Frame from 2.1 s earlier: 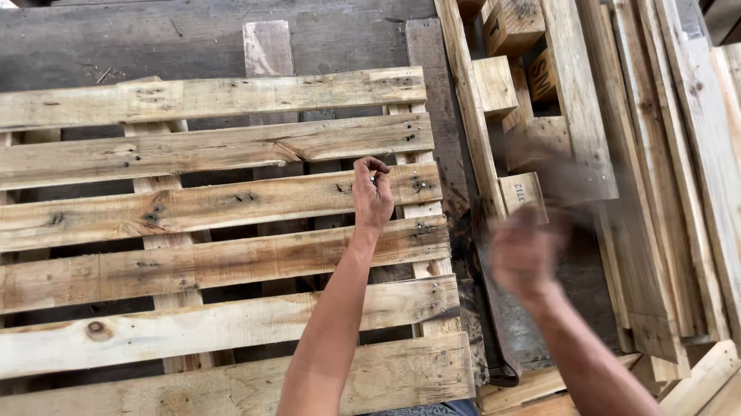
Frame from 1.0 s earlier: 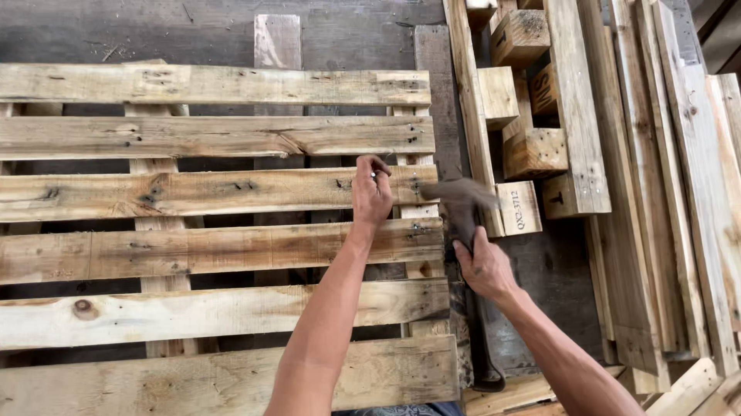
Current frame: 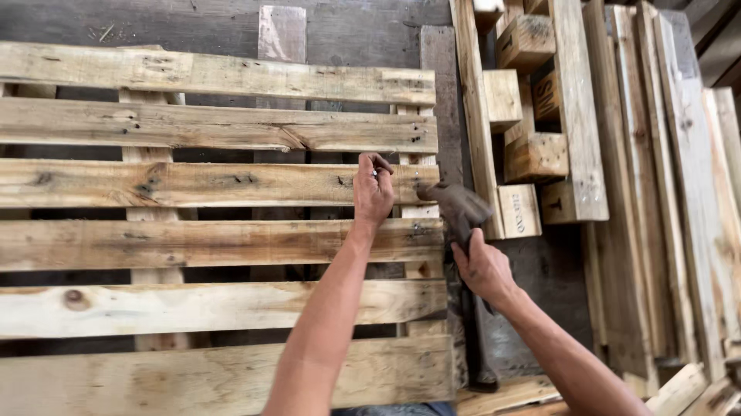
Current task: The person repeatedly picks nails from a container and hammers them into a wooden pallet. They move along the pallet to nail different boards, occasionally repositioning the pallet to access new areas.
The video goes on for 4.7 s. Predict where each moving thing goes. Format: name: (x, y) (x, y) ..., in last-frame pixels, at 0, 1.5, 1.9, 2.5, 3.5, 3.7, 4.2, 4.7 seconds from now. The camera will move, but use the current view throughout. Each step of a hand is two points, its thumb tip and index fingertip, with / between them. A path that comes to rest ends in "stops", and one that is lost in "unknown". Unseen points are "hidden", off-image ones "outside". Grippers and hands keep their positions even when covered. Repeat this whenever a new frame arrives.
claw hammer: (461, 222) (454, 224) (456, 217) (493, 151) (636, 184) (462, 166) (465, 163) (457, 166)
handful of nails: (377, 172) (397, 128) (401, 136) (402, 141) (377, 117) stops
left hand: (381, 165)/(383, 164) (412, 134)/(413, 130) (416, 138)/(415, 132) (417, 143)/(415, 140) (382, 115)/(383, 108) (384, 113)/(384, 108) (387, 121)/(382, 110) (381, 115)/(387, 112)
right hand: (456, 242)/(473, 240) (442, 247)/(448, 256) (450, 242)/(452, 252) (477, 184)/(483, 189) (551, 195)/(550, 190) (455, 191)/(471, 192) (455, 188)/(470, 189) (451, 192)/(465, 194)

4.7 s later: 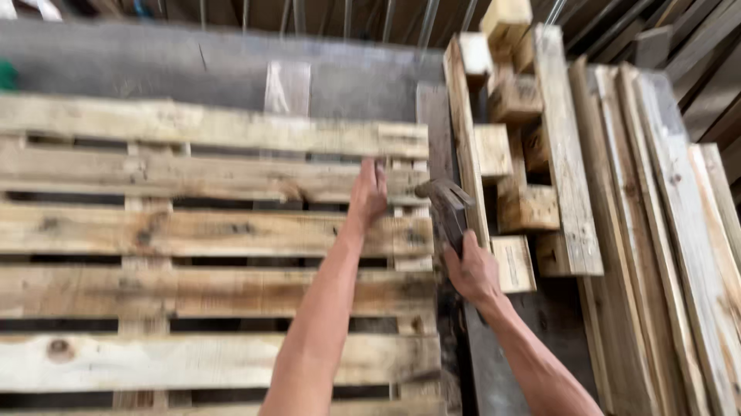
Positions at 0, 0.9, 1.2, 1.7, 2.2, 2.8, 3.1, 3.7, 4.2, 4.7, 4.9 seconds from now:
claw hammer: (452, 217) (458, 217) (458, 218) (496, 149) (636, 149) (457, 169) (639, 164) (634, 209) (649, 212) (607, 156) (449, 166)
handful of nails: (379, 171) (383, 139) (406, 140) (409, 150) (377, 130) (366, 130) (359, 134) (373, 128) (386, 134) stops
left hand: (378, 166)/(384, 163) (398, 139)/(396, 133) (417, 142)/(414, 142) (420, 150)/(420, 148) (379, 134)/(377, 118) (371, 129)/(367, 124) (367, 135)/(360, 128) (375, 134)/(375, 122) (392, 135)/(392, 126) stops
right hand: (446, 243)/(460, 244) (454, 247)/(468, 247) (452, 246)/(466, 248) (470, 182)/(479, 181) (511, 165)/(511, 170) (456, 203)/(460, 208) (589, 164)/(569, 164) (500, 173)/(499, 176) (489, 173)/(491, 175) (511, 165)/(506, 169) (444, 193)/(462, 195)

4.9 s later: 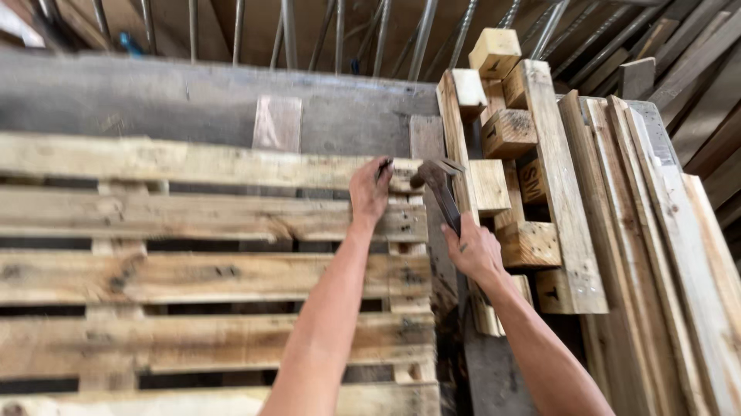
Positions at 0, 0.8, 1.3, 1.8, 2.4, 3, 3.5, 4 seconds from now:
claw hammer: (445, 199) (478, 128) (507, 120) (536, 114) (618, 124) (528, 130) (616, 173) (623, 179)
left hand: (391, 169)/(387, 159) (400, 170)/(399, 166) (401, 172)/(399, 169) (364, 170)/(360, 140) (360, 160)/(343, 146) stops
right hand: (440, 227)/(458, 228) (459, 183)/(468, 183) (484, 185)/(490, 184) (498, 183)/(503, 182) (541, 172)/(528, 169) (454, 177)/(468, 177) (489, 167)/(492, 161) (508, 177)/(502, 170)

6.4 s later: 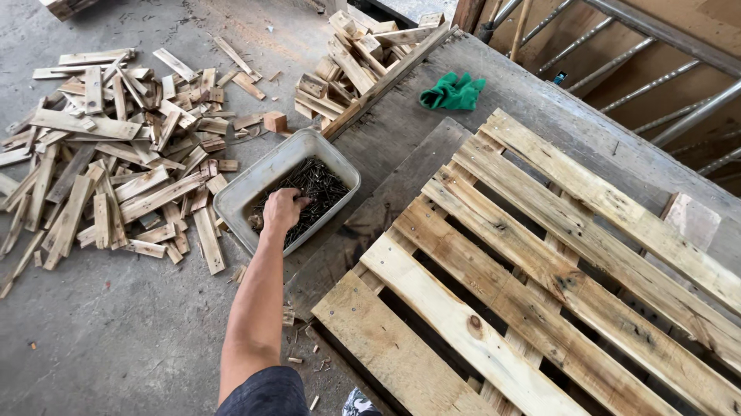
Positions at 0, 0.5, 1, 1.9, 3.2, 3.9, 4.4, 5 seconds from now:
claw hammer: hidden hidden outside outside (546, 247) (606, 290) (614, 279) (679, 337)
handful of nails: (301, 201) (274, 194) (270, 200) (455, 350) (448, 398) outside hidden hidden
left hand: (311, 197)/(304, 193) (266, 175)/(274, 174) (272, 179)/(271, 177) (468, 354)/(450, 348) (459, 393)/(437, 396) outside (412, 410)/(427, 404) (397, 399)/(409, 390)

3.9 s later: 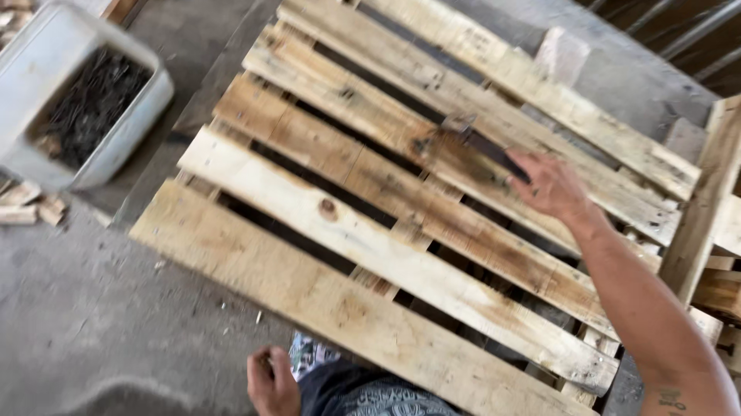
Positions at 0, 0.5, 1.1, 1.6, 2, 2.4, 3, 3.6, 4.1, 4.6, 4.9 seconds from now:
claw hammer: (484, 144) (489, 132) (533, 170) (476, 293) (484, 301) (477, 314) (469, 306) (466, 292) (445, 280) (431, 272) (438, 279)
handful of nails: (266, 364) hidden hidden hidden hidden hidden hidden (260, 315) hidden hidden hidden
left hand: (289, 341)/(284, 343) (313, 299)/(329, 290) (306, 293)/(318, 283) (353, 232)/(368, 229) (360, 248)/(375, 247) (364, 245)/(380, 245) (327, 245)/(343, 244) (248, 288)/(257, 301) (298, 279)/(304, 265) (325, 239)/(334, 237) (326, 238)/(337, 238)
right hand: (509, 178)/(509, 149) (506, 160)/(525, 156) (513, 222)/(510, 231) (461, 338)/(473, 329) (460, 348)/(474, 340) (456, 360)/(472, 351) (444, 362)/(469, 349) (442, 338)/(461, 333) (423, 324)/(444, 320) (405, 314)/(421, 307) (419, 321)/(437, 318)

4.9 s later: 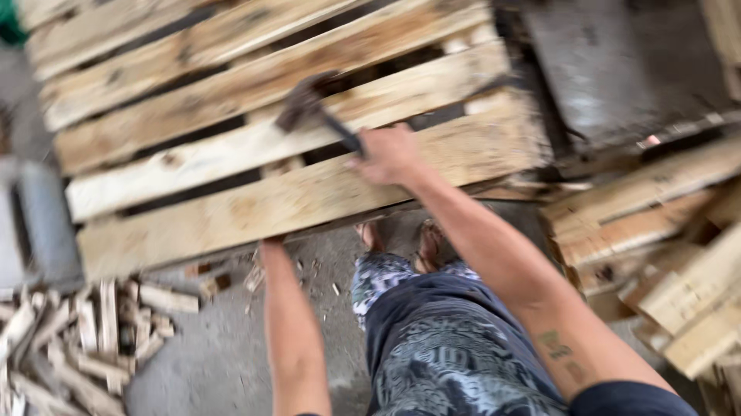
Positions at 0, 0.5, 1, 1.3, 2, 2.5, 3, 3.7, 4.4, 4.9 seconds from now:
claw hammer: (330, 121) (365, 114) (379, 107) (399, 102) (421, 99) (430, 129) (401, 306) (385, 287) (386, 276) (429, 293)
handful of nails: hidden hidden hidden hidden hidden (249, 194) (338, 176) (339, 178) (331, 178) (314, 207)
left hand: (252, 180)/(267, 175) (261, 186)/(276, 181) (281, 276)/(296, 278) (208, 216)/(207, 215) (230, 199)/(228, 192) (252, 194)/(249, 192) (330, 185)/(331, 177) (330, 185)/(330, 177) (323, 184)/(324, 176) (323, 208)/(325, 203)
right hand: (350, 167)/(370, 153) (380, 156)/(400, 143) (394, 147)/(412, 134) (412, 142)/(435, 131) (427, 138)/(449, 122) (414, 189)/(435, 160) (413, 318)/(421, 293) (406, 292)/(403, 272) (400, 293)/(403, 272) (420, 329)/(429, 300)

